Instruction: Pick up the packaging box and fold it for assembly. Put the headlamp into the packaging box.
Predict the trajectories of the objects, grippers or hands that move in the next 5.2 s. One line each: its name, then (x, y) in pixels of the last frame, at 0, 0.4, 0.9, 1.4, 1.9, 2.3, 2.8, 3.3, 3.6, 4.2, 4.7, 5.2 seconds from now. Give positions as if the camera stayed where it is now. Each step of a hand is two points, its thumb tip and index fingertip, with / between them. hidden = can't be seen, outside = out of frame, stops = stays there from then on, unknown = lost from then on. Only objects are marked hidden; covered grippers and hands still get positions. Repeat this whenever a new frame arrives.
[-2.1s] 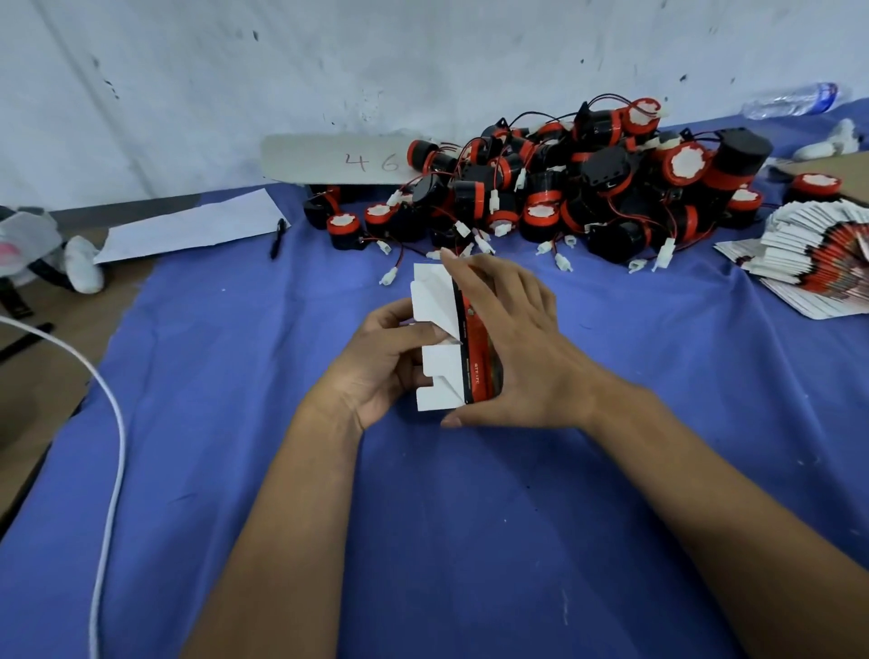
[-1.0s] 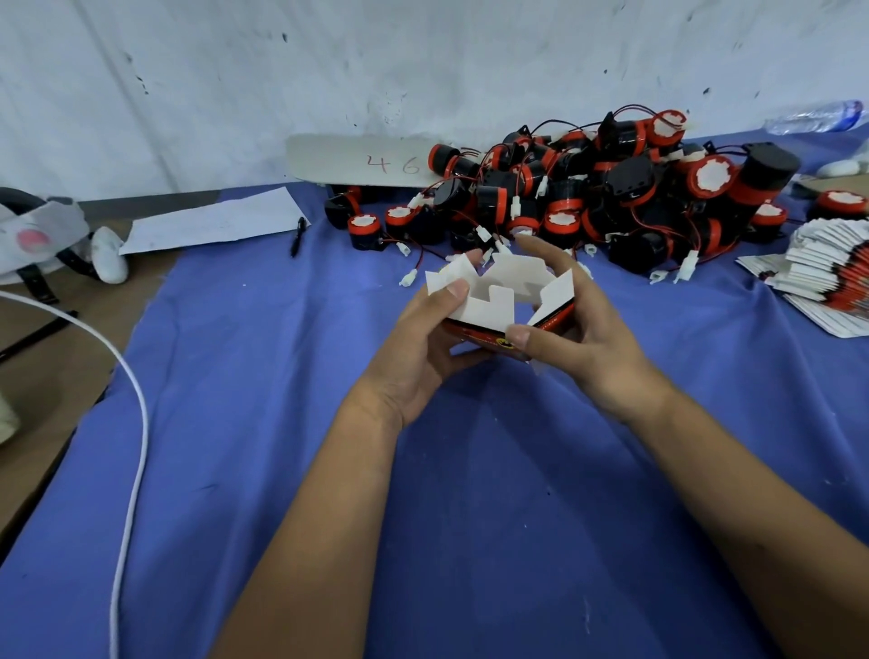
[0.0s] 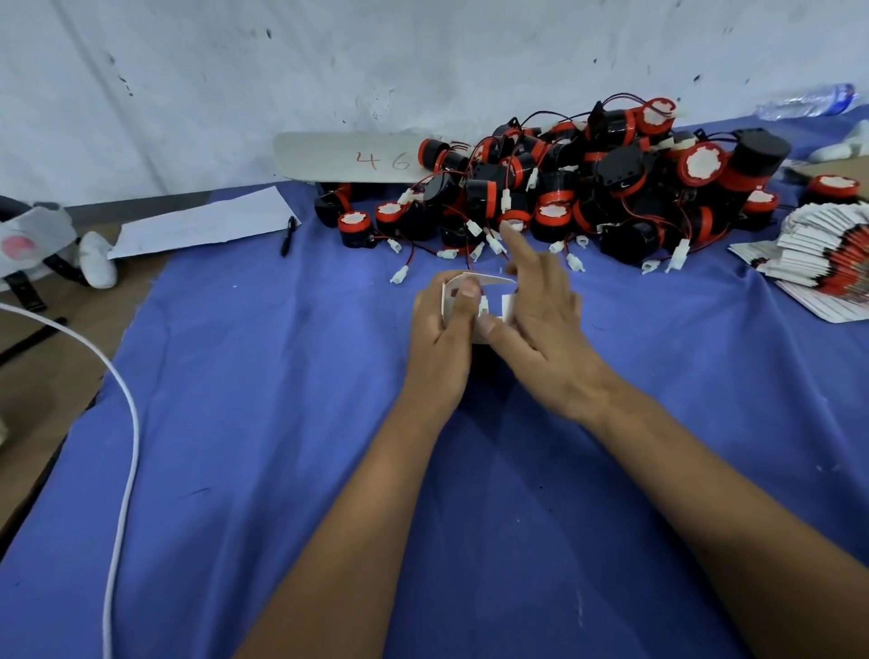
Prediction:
red and white packaging box: (479, 307) (512, 299) (493, 309) (488, 303) (503, 308) (502, 318) (517, 291) (516, 303) (517, 307) (481, 311) (486, 311) (476, 312)
black and red headlamp: (627, 240) (627, 240) (627, 240) (627, 240) (627, 240) (627, 240) (627, 240) (627, 240) (627, 240) (627, 240) (618, 236) (582, 254)
left hand: (470, 279)/(485, 288) (478, 266)/(490, 254) (479, 302)/(484, 277) (459, 313)/(461, 245) (470, 326)/(479, 245) (478, 324)/(472, 241) (497, 317)/(491, 270) (486, 307)/(485, 278) (481, 297)/(484, 292) (448, 315)/(449, 298) (456, 313)/(458, 302) (447, 317)/(445, 308)
right hand: (490, 311)/(500, 231) (533, 293)/(527, 220) (508, 301)/(478, 261) (492, 304)/(485, 269) (500, 303)/(507, 283) (491, 318)/(489, 275) (512, 320)/(522, 281) (504, 316)/(508, 278) (512, 317)/(502, 282) (548, 277)/(526, 281) (593, 258)/(632, 220) (561, 278)/(588, 238)

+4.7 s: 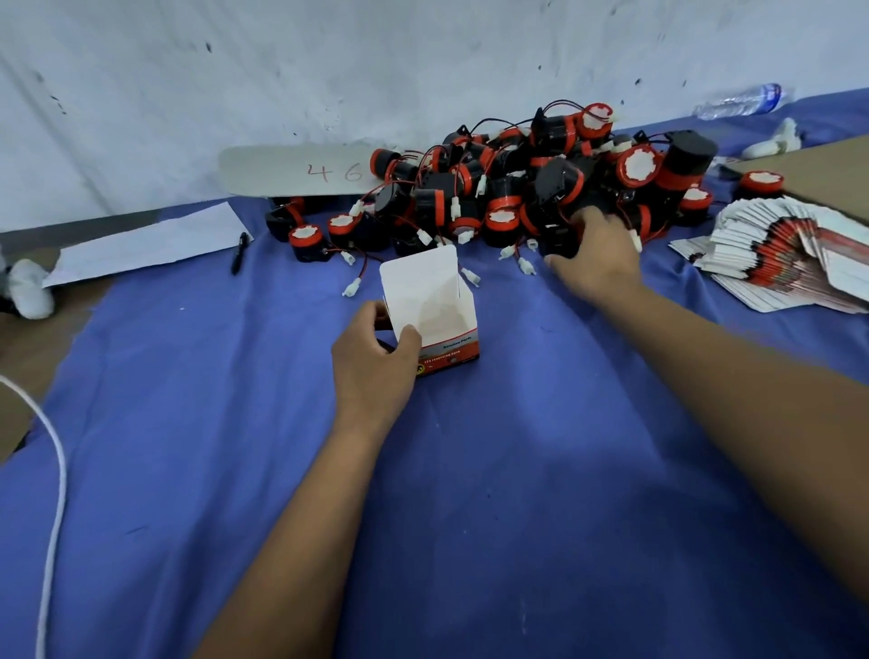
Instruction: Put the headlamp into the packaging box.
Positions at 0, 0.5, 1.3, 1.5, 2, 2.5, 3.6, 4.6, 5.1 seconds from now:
red and white packaging box: (433, 321) (424, 323) (388, 323) (368, 323) (362, 324) (419, 349) (426, 329) (438, 327) (438, 325)
black and red headlamp: (562, 239) (522, 260) (432, 307) (432, 307) (420, 301) (404, 327) hidden (438, 328) hidden
left hand: (404, 325)/(404, 314) (395, 330)/(393, 320) (354, 341)/(348, 329) (333, 349)/(329, 333) (327, 345)/(329, 335) (392, 348)/(395, 329) (428, 305)/(419, 318) (435, 335)/(430, 314) (458, 350)/(420, 305)
right hand: (540, 262)/(576, 223) (507, 284)/(530, 243) (449, 344)/(450, 272) (428, 347)/(432, 272) (421, 309)/(426, 295) (413, 289)/(411, 300) (452, 321)/(421, 314) (455, 293)/(459, 294) (432, 321)/(455, 305)

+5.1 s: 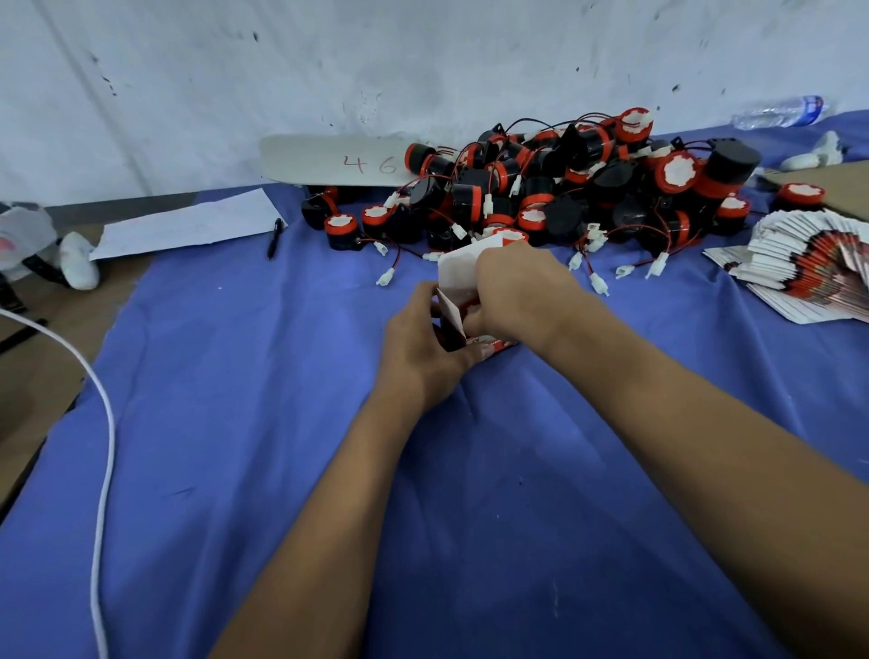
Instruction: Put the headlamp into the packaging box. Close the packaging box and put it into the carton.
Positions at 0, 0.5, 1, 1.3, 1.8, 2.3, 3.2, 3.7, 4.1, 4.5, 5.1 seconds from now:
red and white packaging box: (474, 317) (485, 310) (482, 311) (478, 314) (480, 311) (483, 312) (492, 314) stops
left hand: (492, 342)/(457, 296) (464, 341)/(479, 313) (461, 333)/(480, 306) (460, 332)/(484, 307) (460, 338)/(475, 344) (467, 339)/(484, 321) (465, 339)/(486, 319) (472, 346)/(430, 328) (473, 341)/(435, 329) (469, 339)/(463, 296) (475, 332)/(474, 311)
right hand: (469, 313)/(494, 297) (501, 300)/(510, 310) (511, 269)/(503, 272) (499, 275)/(482, 272) (472, 304)/(463, 295) (471, 284)/(464, 289) (463, 293)/(465, 311) (476, 304)/(470, 317) (469, 319)/(481, 341) (494, 291)/(496, 284) (512, 302)/(506, 292)

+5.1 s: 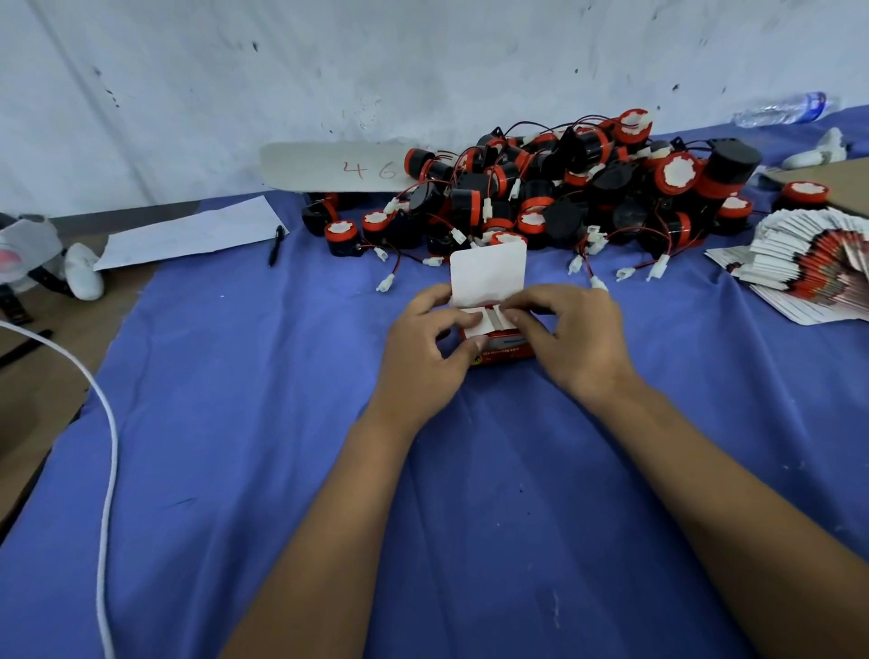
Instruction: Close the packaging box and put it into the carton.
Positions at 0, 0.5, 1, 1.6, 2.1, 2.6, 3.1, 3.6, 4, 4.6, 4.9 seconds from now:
red and white packaging box: (493, 321) (496, 337) (495, 340) (492, 343) (496, 344) (494, 347) (484, 351) (488, 342) stops
left hand: (474, 337)/(474, 317) (472, 343)/(472, 331) (477, 344)/(470, 324) (485, 365)/(464, 297) (490, 366)/(463, 295) (490, 366)/(465, 320) (461, 337)/(467, 329) (456, 335)/(462, 331) (470, 340)/(484, 322) (476, 343)/(486, 324) (466, 350)/(484, 321)
right hand: (511, 307)/(506, 297) (522, 325)/(493, 314) (495, 344)/(496, 317) (489, 339)/(484, 315) (483, 355)/(485, 317) (487, 332)/(470, 308) (490, 331)/(465, 305) (512, 335)/(490, 315) (512, 330)/(512, 326) (504, 347)/(512, 335) (503, 346)/(510, 341)

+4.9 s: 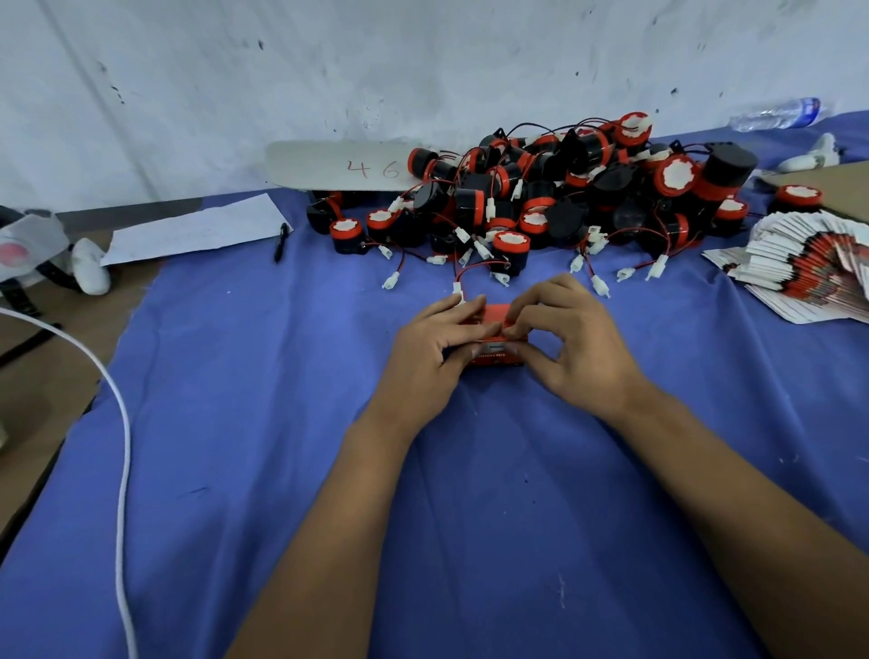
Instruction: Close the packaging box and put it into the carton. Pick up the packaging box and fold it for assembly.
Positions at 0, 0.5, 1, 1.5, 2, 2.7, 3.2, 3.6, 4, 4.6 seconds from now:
red and white packaging box: (494, 336) (482, 336) (599, 336) hidden hidden hidden hidden hidden hidden hidden
red and white packaging box: hidden hidden hidden hidden hidden outside (471, 292) (457, 283) (494, 290) (507, 321)
left hand: (472, 346)/(489, 318) (469, 348)/(463, 341) (585, 347)/(584, 330) unknown
right hand: (508, 343)/(514, 338) (492, 344)/(492, 339) (615, 342)/(637, 342) unknown

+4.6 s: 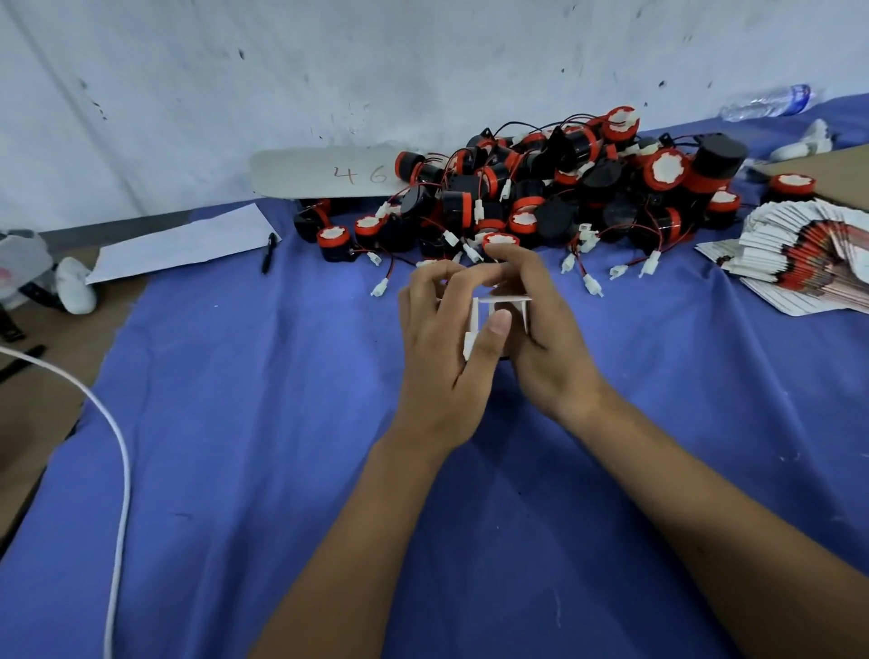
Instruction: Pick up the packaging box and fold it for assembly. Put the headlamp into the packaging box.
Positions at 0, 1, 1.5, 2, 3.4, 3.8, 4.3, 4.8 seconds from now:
red and white packaging box: (496, 326) (493, 328) (471, 330) (479, 311) (491, 317) (493, 291) (449, 319) (431, 319)
black and red headlamp: (500, 246) (500, 246) (500, 246) (500, 246) (500, 246) (500, 246) (500, 246) (502, 276)
left hand: (494, 302)/(496, 276) (470, 315)/(475, 269) (464, 319)/(458, 275) (454, 327)/(453, 261) (503, 344)/(472, 263) (426, 325)/(408, 274) (407, 332)/(414, 318) (391, 334)/(394, 326)
right hand: (496, 309)/(489, 257) (500, 319)/(482, 256) (500, 335)/(451, 284) (486, 309)/(477, 276) (489, 328)/(489, 287) (501, 337)/(485, 318) (535, 270)/(508, 268) (499, 284)/(512, 267)

